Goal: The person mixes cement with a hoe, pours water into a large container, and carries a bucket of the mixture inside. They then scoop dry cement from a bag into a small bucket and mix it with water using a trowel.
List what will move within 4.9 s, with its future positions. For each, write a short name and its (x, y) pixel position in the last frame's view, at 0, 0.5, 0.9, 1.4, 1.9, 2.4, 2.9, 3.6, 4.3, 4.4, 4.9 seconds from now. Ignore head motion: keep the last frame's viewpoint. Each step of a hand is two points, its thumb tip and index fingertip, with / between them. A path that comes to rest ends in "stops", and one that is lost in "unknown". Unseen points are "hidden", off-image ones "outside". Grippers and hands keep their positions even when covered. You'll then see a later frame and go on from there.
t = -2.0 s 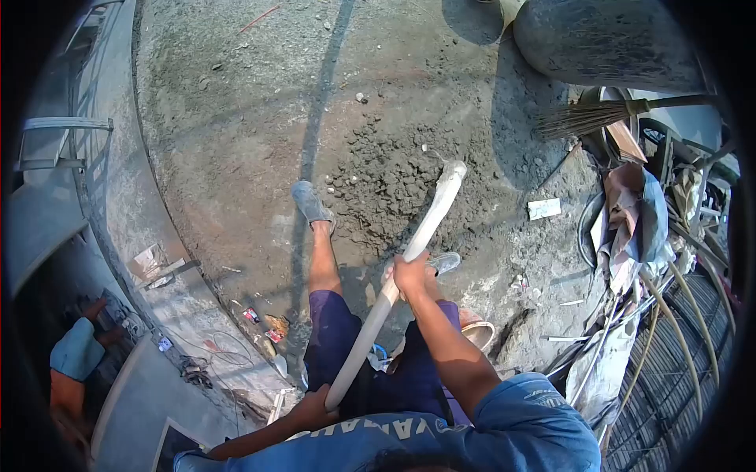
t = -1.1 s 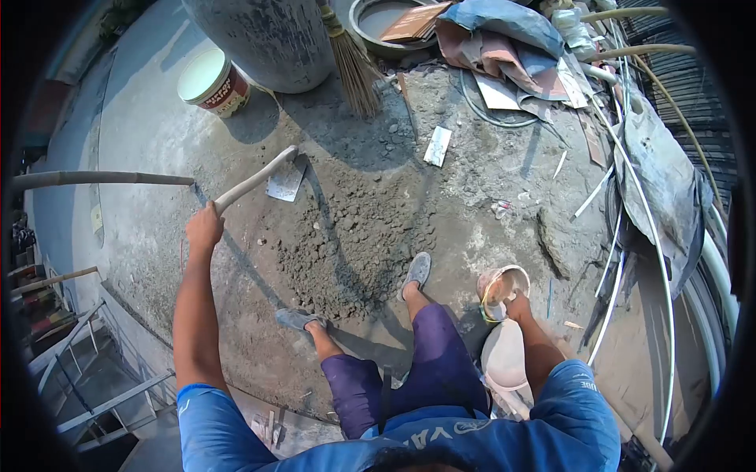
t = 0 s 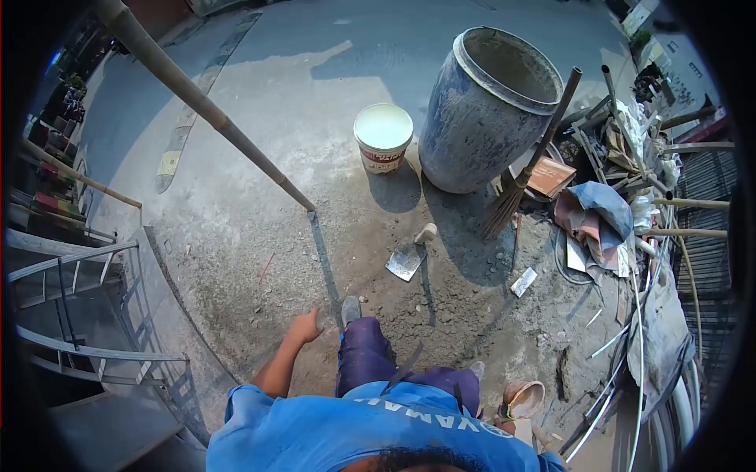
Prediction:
large blue plastic barrel: (487, 109) (487, 109) (487, 109) (487, 109) (485, 114) (475, 117) (468, 110) (468, 106) (481, 113) (480, 112) (489, 110)
pink plastic basin: hidden hidden hidden hidden hidden hidden hidden hidden hidden (440, 174) (491, 106)
left hand: (324, 329)/(317, 308) (285, 248)/(279, 231) (311, 126)/(307, 123) (460, 21)/(455, 14) (473, 37)/(474, 31) (453, 44)/(450, 37) (461, 48)/(452, 42) (463, 51)/(455, 43) (459, 39)/(458, 30) (459, 39)/(459, 30) (472, 39)/(472, 30)
right hand: (499, 416)/(499, 426) (486, 216)/(496, 211) (454, 92)/(460, 94) (514, 61)/(523, 68) (490, 131)/(494, 137) (477, 160)/(481, 163) (473, 173)/(477, 177) (473, 174)/(475, 177) (463, 178)/(466, 182) (456, 182)/(460, 185) (491, 118)/(495, 122)

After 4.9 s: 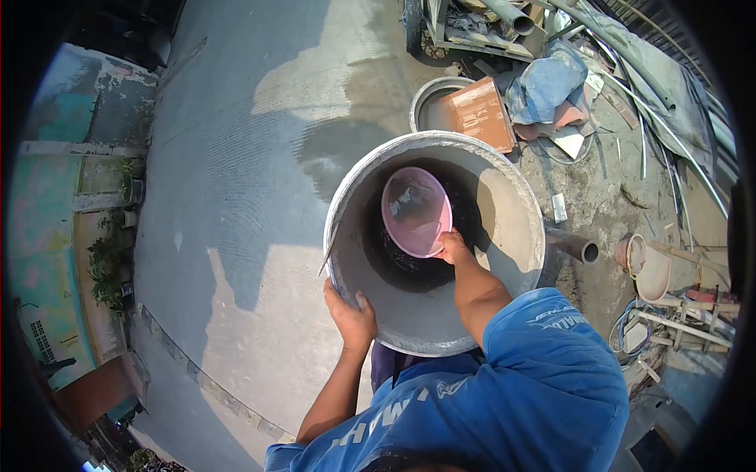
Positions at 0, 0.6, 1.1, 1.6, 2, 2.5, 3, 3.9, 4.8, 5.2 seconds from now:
large blue plastic barrel: (435, 242) (427, 232) (430, 221) (424, 230) stops
pink plastic basin: (416, 212) (447, 199) (600, 356) (585, 392) (581, 400) (592, 391) (638, 409) (540, 322) (411, 271) hidden
left hand: (357, 293)/(330, 275) (356, 298)/(333, 279) (361, 284)/(332, 270) (350, 348)/(314, 340) (378, 393)/(349, 384) (417, 402)/(393, 389) (416, 404)/(393, 390) (337, 388)/(324, 378) (406, 389)/(398, 377) (533, 369)/(510, 371)
right hand: (439, 235)/(441, 222) (484, 339)/(483, 313) (584, 434)/(590, 422) (579, 421)/(580, 415) (578, 424)/(579, 419) (592, 415)/(593, 412) (621, 434)/(633, 434) (547, 446)/(549, 424) (507, 436)/(506, 436) (514, 459)/(513, 456)

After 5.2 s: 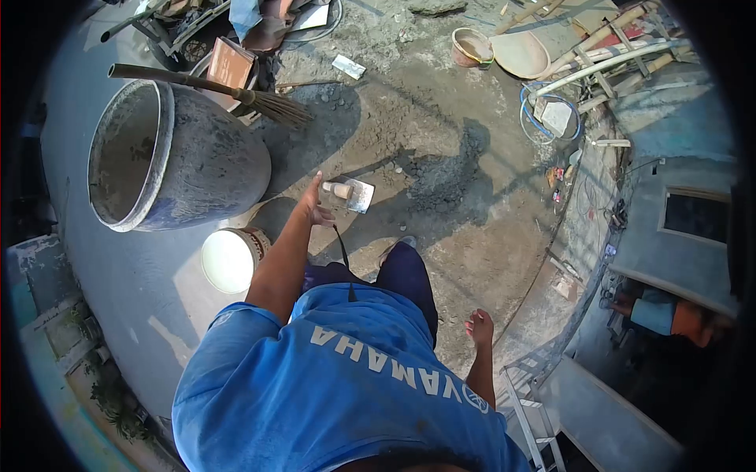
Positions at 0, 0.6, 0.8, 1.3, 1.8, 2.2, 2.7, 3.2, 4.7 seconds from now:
hoe with wooden handle: (345, 191) (390, 170) (422, 159) (411, 140) (434, 179) (424, 142) (419, 172) (415, 150) (425, 111)
left hand: (322, 175)/(322, 203) (431, 191)/(420, 191) (439, 180)/(431, 155) (397, 16)/(411, 32) (441, 63)/(448, 77) (447, 67)/(446, 70) (443, 94)/(445, 99) (429, 59)/(432, 65) (477, 58)/(474, 59)
right hand: (475, 312)/(475, 310) (550, 279)/(547, 279) (508, 213)/(493, 220) (464, 142)/(457, 142) (500, 195)/(496, 199) (463, 157)/(461, 156) (470, 195)/(468, 194) (464, 160)/(460, 164) (453, 134)/(451, 132)

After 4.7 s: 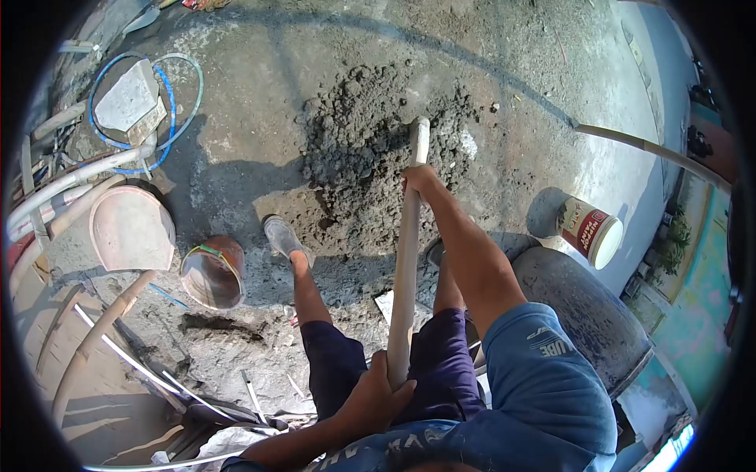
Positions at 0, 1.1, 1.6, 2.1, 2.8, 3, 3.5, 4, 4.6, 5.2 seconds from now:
hoe with wooden handle: (409, 236) (447, 241) (368, 261) (397, 250) (408, 242) (441, 168) (365, 284) (391, 140) (338, 289) (406, 149)
left hand: (416, 385)/(390, 366) (461, 361)/(439, 335) (258, 406)/(255, 393) (405, 395)/(391, 379) (414, 413)/(407, 396) (411, 327)/(406, 314) (324, 435)/(315, 412) (390, 286)/(383, 270) (280, 423)/(277, 408) (412, 283)/(407, 273)
right hand: (403, 177)/(404, 182) (438, 176)/(440, 180) (385, 227)/(404, 219) (389, 181)/(391, 187) (397, 200)/(408, 190) (450, 96)/(453, 99) (384, 221)/(385, 222) (383, 37)/(387, 42) (342, 256)/(362, 244) (398, 72)/(401, 76)

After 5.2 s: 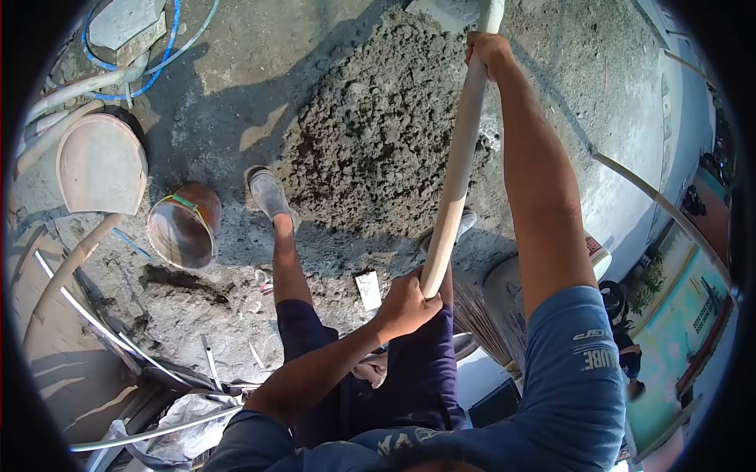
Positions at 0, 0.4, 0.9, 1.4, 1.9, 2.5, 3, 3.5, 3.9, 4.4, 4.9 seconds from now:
hoe with wooden handle: (465, 136) (412, 264) (404, 202) (380, 144) (360, 291) (521, 226) (474, 263) (355, 270) (533, 209) (357, 290) (527, 181)
left hand: (438, 295)/(430, 280) (416, 432)/(400, 413) (274, 351)/(273, 341) (430, 336)/(421, 331) (338, 458)/(331, 441) (416, 324)/(415, 304) (443, 387)/(426, 366) (195, 379)/(192, 364) (385, 316)/(384, 301) (271, 453)/(256, 431) (353, 286)/(356, 271)
right hand: (470, 46)/(472, 51) (406, 195)/(405, 199) (382, 197)/(412, 182) (351, 43)/(360, 44) (374, 204)/(379, 201) (554, 180)/(557, 183) (486, 197)/(484, 200) (383, 237)/(396, 231) (587, 153)/(590, 156) (390, 213)/(392, 215) (571, 140)/(585, 143)

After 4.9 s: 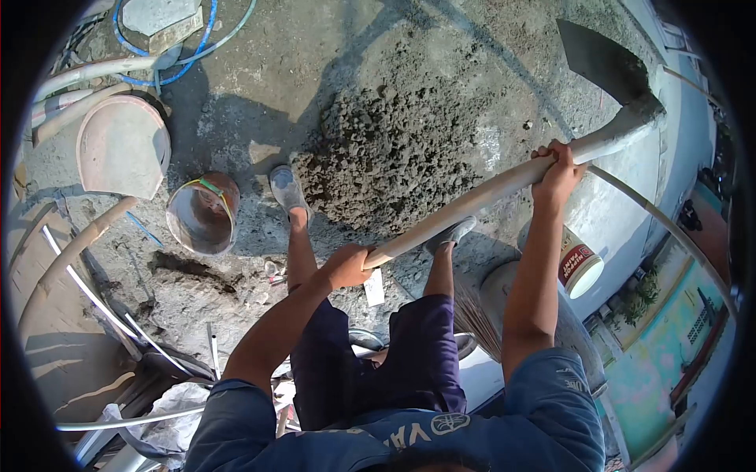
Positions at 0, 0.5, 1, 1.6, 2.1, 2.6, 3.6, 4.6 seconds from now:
hoe with wooden handle: (520, 177) (377, 270) (497, 225) (384, 281) (469, 245) (442, 272) (538, 191) (544, 158)
left hand: (370, 267)/(373, 254) (333, 418)/(316, 396) (321, 284)/(324, 275) (345, 432)/(325, 405) (284, 294)/(284, 286) (434, 392)/(420, 375) (427, 294)/(422, 281) (386, 268)/(390, 256)
right hand: (556, 145)/(568, 148) (395, 202)/(396, 205) (524, 209)/(544, 202) (405, 201)/(400, 207) (467, 243)/(496, 233) (442, 211)/(440, 219) (579, 138)/(579, 140) (579, 120)/(597, 117)

